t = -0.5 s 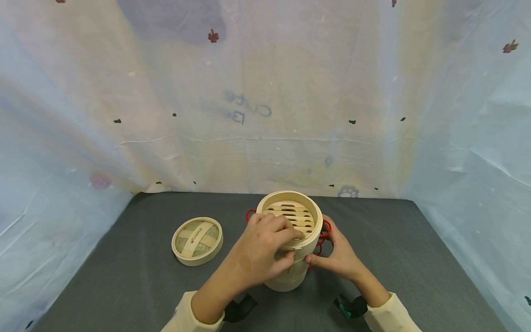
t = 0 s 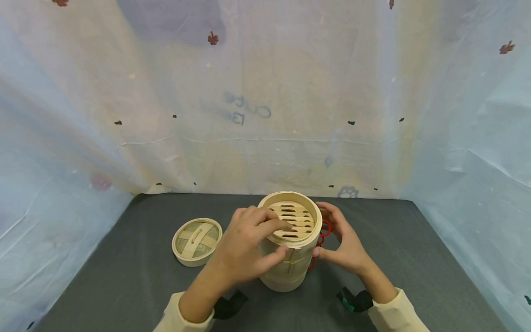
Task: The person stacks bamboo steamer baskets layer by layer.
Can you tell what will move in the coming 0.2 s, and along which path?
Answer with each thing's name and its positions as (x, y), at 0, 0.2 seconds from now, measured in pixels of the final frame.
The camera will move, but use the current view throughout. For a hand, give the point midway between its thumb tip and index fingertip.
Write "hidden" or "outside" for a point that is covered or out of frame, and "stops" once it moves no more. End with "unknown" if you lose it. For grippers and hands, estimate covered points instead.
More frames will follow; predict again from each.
left hand: (284, 238) (271, 233)

